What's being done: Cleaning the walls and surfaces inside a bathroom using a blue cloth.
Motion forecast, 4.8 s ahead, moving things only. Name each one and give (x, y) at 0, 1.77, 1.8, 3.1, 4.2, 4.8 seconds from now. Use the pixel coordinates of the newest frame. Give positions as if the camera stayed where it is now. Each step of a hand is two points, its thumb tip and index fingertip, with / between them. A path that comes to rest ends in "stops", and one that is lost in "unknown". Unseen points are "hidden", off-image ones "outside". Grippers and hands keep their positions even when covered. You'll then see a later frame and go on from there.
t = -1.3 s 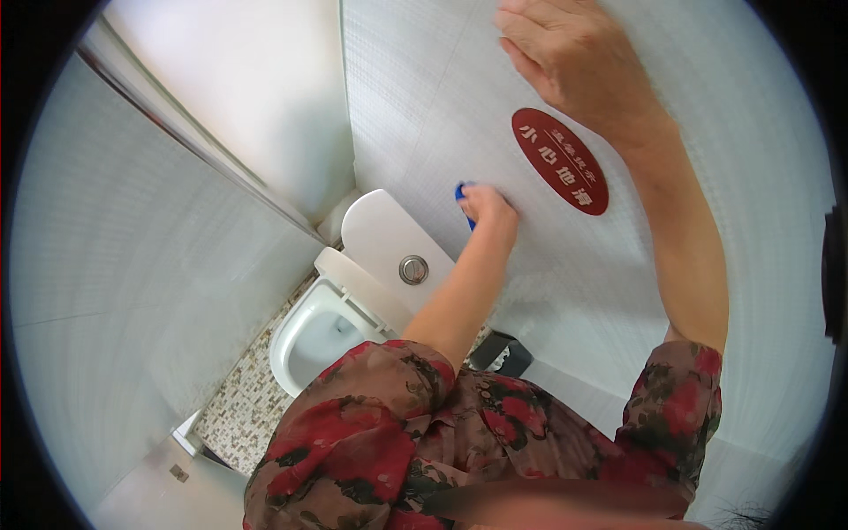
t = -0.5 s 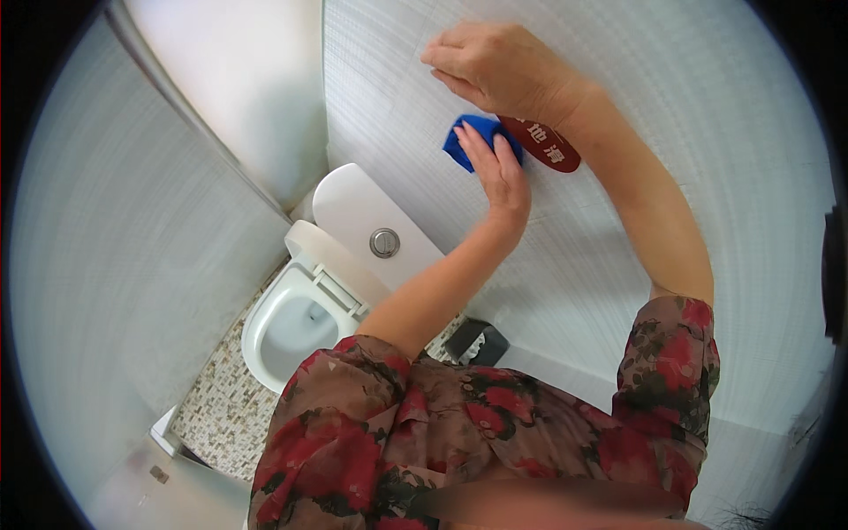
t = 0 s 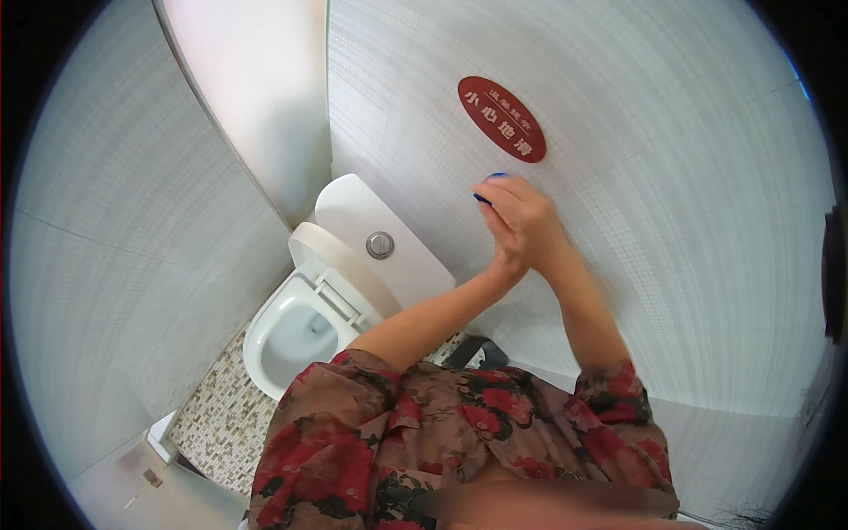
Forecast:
blue cloth: (492, 187) (414, 71) (413, 60) (580, 39) (757, 246) (679, 170)
left hand: (530, 214)/(516, 183) (408, 87)/(405, 67) (410, 76)/(405, 56) (608, 87)/(596, 30) (740, 293)/(768, 262) (672, 218)/(688, 176)
right hand: (488, 203)/(485, 189) (389, 116)/(404, 73) (385, 106)/(403, 62) (574, 111)/(597, 74) (735, 295)/(756, 283) (659, 226)/(691, 204)

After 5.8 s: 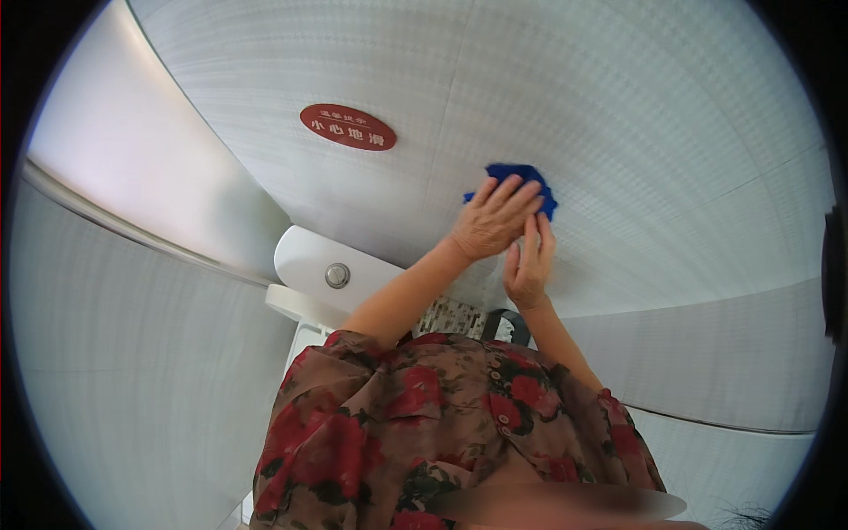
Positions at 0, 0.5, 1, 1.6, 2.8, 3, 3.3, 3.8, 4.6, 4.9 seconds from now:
blue cloth: (517, 191) (440, 211) (478, 244) (426, 218) (693, 176) (615, 57) (675, 102) (768, 274) (659, 284) (726, 262)
left hand: (524, 221)/(535, 198) (432, 221)/(427, 198) (465, 239)/(458, 240) (408, 211)/(407, 213) (586, 113)/(579, 53) (559, 100)/(546, 45) (566, 100)/(555, 43) (570, 97)/(561, 38) (654, 196)/(678, 169) (658, 198)/(678, 166)
right hand: (517, 243)/(533, 216) (444, 238)/(440, 216) (477, 267)/(471, 247) (424, 247)/(420, 215) (671, 182)/(696, 171) (588, 79)/(612, 54) (659, 114)/(680, 99) (750, 257)/(770, 260) (646, 270)/(672, 276) (706, 244)/(733, 250)

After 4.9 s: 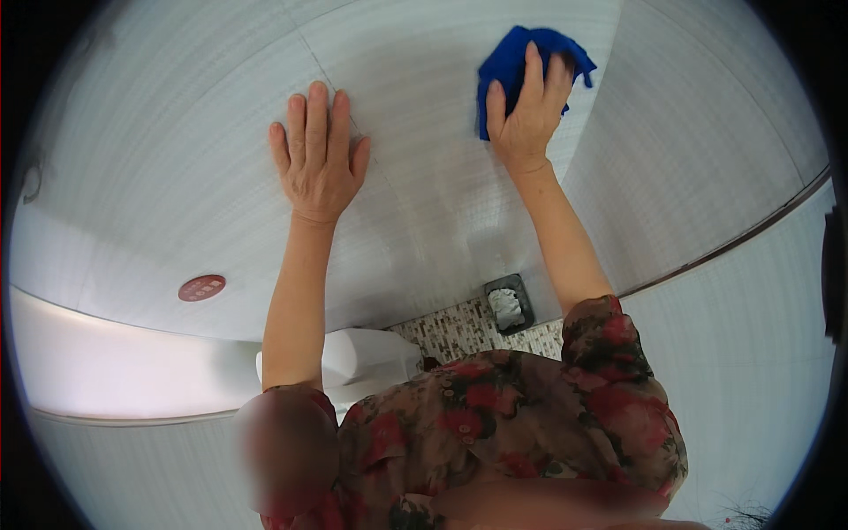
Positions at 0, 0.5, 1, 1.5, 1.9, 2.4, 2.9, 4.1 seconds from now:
blue cloth: (530, 77) (526, 139) (374, 102) (500, 171) (481, 85) (558, 113) (516, 166) (470, 236)
left hand: (363, 132)/(340, 94) (370, 142)/(338, 94) (374, 174)/(342, 112) (369, 156)/(340, 102) (374, 152)/(351, 101) (369, 150)/(343, 101) (365, 139)/(341, 99) (366, 151)/(350, 106)
right hand: (490, 89)/(518, 58) (493, 150)/(508, 121) (348, 149)/(332, 125) (513, 147)/(513, 123) (458, 107)/(463, 75) (537, 134)/(555, 111) (506, 183)/(508, 161) (468, 244)/(465, 232)

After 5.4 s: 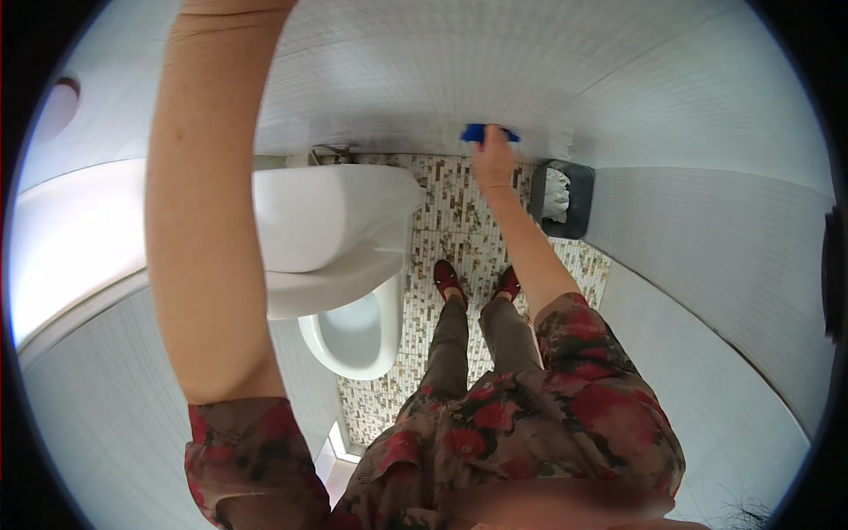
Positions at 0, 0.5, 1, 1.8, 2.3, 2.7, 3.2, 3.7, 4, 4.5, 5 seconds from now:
blue cloth: (489, 134) (452, 144) (540, 143) hidden hidden hidden hidden (809, 294) hidden (787, 308) (678, 222)
right hand: (474, 140)/(486, 126) (478, 138)/(478, 135) (563, 131)/(556, 128) unknown

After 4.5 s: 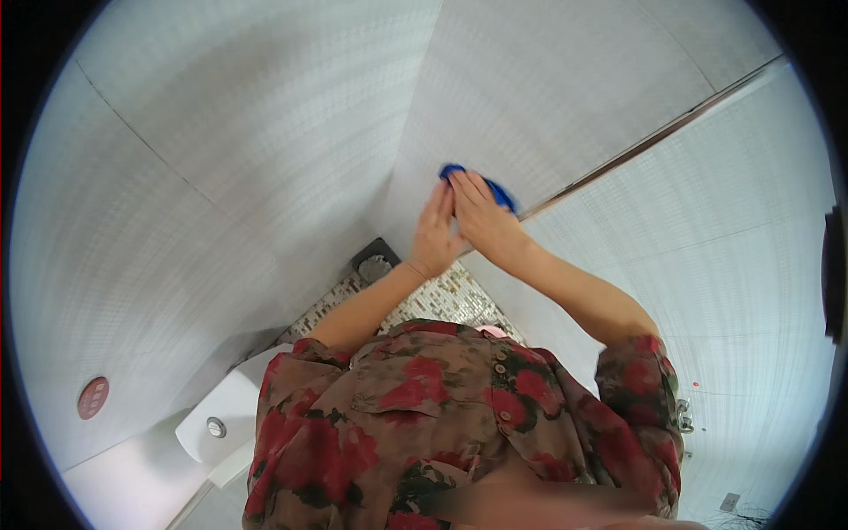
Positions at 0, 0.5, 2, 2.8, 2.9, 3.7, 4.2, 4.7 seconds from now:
blue cloth: (480, 188) (422, 223) (706, 53) (687, 71) (642, 89) (463, 238) (455, 253) (514, 188)
left hand: (468, 230)/(450, 187) (384, 222)/(364, 191) (579, 161)/(579, 89) (583, 164)/(585, 94) (581, 162)/(585, 93) (539, 247)/(564, 200) (516, 270)/(504, 253) (507, 271)/(497, 247)
right hand: (470, 217)/(460, 186) (421, 241)/(416, 221) (677, 60)/(703, 50) (650, 87)/(691, 72) (608, 107)/(647, 90) (454, 239)/(475, 229) (448, 255)/(465, 244) (495, 196)/(528, 182)

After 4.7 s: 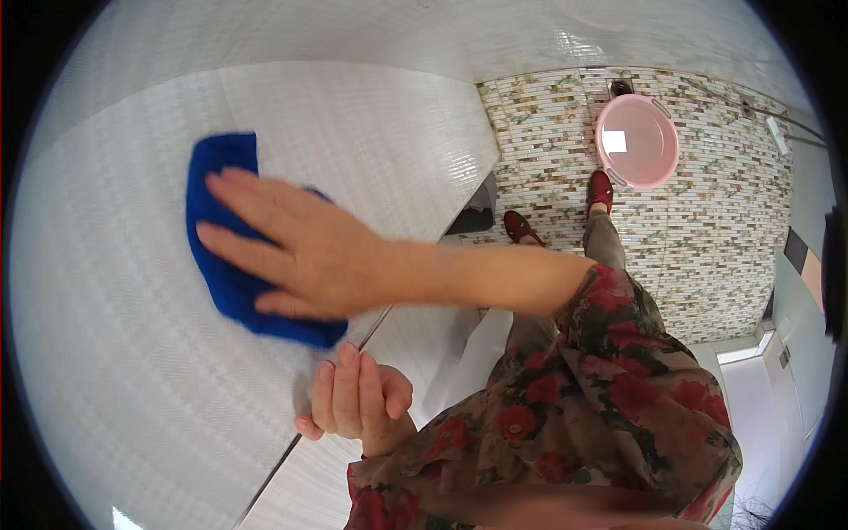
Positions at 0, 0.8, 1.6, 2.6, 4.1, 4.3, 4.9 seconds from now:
blue cloth: (254, 245) (426, 188) (446, 107) (448, 219) hidden hidden hidden
left hand: (392, 412)/(361, 352) (450, 319)/(412, 283) (458, 350)/(417, 374) (491, 260)/(448, 209) unknown
right hand: (275, 294)/(230, 226) (417, 213)/(419, 163) (442, 103)/(439, 92) (450, 213)/(433, 196) unknown

